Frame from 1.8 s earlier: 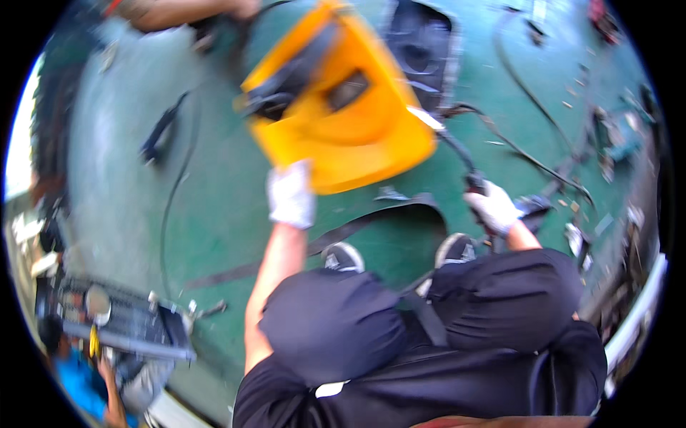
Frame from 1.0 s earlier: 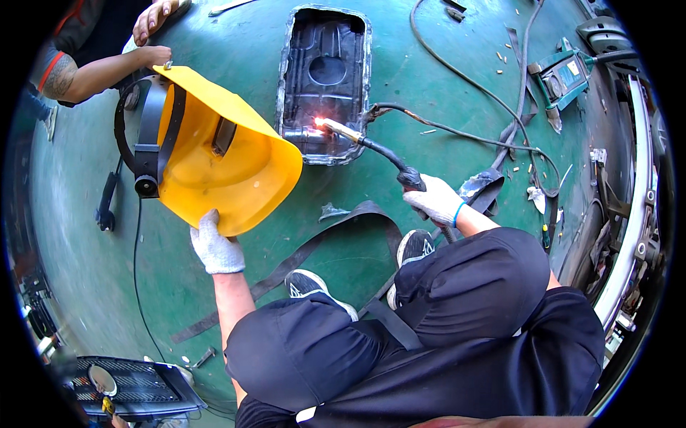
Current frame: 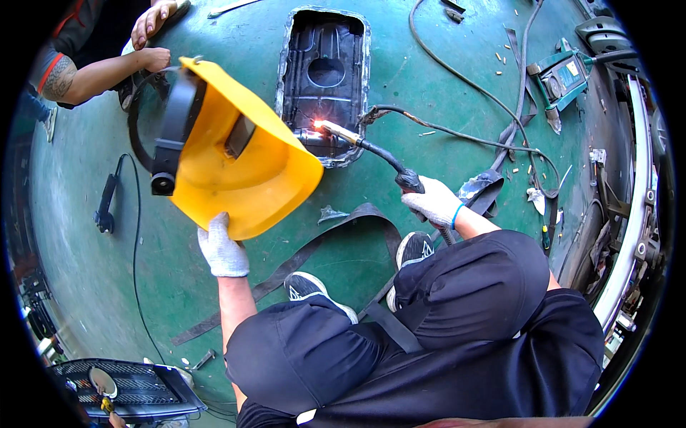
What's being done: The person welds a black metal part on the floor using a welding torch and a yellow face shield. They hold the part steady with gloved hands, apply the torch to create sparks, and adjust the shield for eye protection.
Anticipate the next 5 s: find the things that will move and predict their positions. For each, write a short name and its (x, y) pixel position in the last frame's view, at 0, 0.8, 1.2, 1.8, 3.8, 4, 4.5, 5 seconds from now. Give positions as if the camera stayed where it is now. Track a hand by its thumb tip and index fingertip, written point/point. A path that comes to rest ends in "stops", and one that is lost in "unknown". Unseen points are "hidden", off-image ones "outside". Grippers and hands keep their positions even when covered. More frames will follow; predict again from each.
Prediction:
yellow welding face shield: (236, 152) (289, 143) (210, 156) (214, 155) (298, 145) (291, 145) (204, 162) (238, 155)
left hand: (221, 213)/(212, 198) (257, 205)/(248, 187) (208, 215)/(198, 202) (211, 215)/(202, 203) (258, 208)/(249, 188) (255, 209)/(245, 187) (200, 220)/(191, 207) (222, 217)/(210, 200)

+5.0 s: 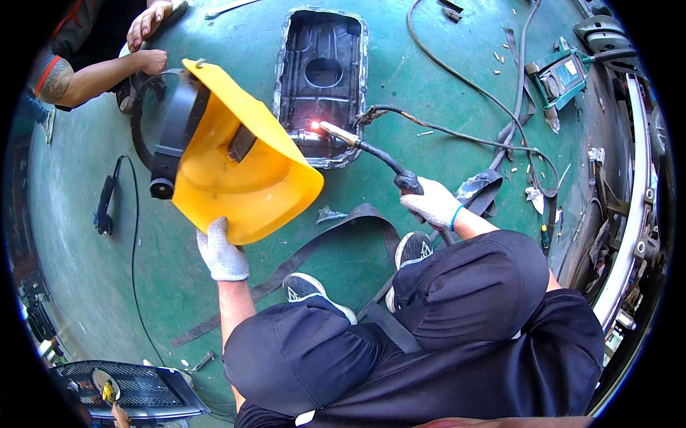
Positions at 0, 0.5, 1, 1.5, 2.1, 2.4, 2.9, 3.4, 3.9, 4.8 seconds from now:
yellow welding face shield: (236, 156) (301, 148) (227, 155) (222, 156) (292, 148) (292, 147) (206, 163) (263, 149) (284, 146) (223, 157)
left hand: (220, 219)/(209, 202) (260, 211)/(249, 189) (214, 218)/(202, 201) (211, 219)/(200, 204) (253, 213)/(241, 191) (253, 211)/(241, 189) (202, 223)/(191, 208) (236, 214)/(224, 195) (247, 211)/(237, 189) (211, 220)/(200, 205)

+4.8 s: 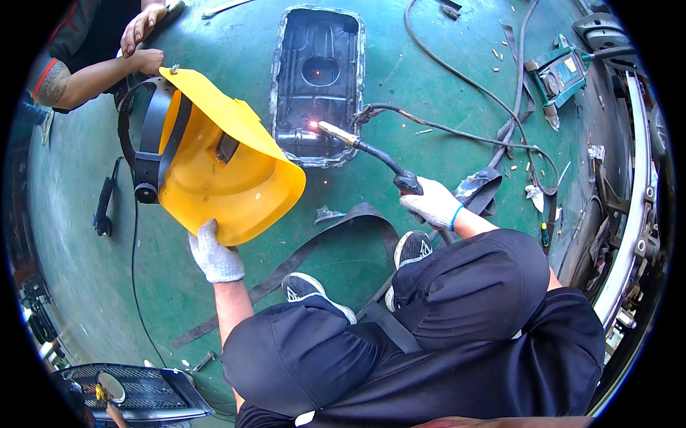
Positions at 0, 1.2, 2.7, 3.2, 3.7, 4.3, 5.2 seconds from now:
yellow welding face shield: (220, 157) (209, 161) (203, 165) (219, 160) (260, 149) (301, 147) (249, 147)
left hand: (209, 221)/(197, 206) (203, 223)/(190, 207) (200, 227)/(188, 210) (209, 225)/(197, 208) (231, 216)/(217, 196) (260, 208)/(248, 186) (221, 219)/(208, 200)

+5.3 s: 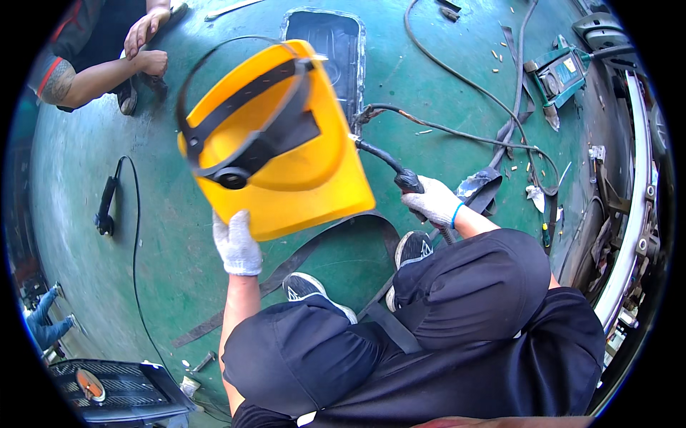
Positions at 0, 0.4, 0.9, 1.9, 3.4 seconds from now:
yellow welding face shield: (278, 143) (305, 146) (235, 148) (298, 144) (300, 145)
left hand: (240, 213)/(228, 191) (261, 208)/(249, 184) (213, 216)/(198, 196) (255, 207)/(242, 183) (254, 206)/(242, 182)

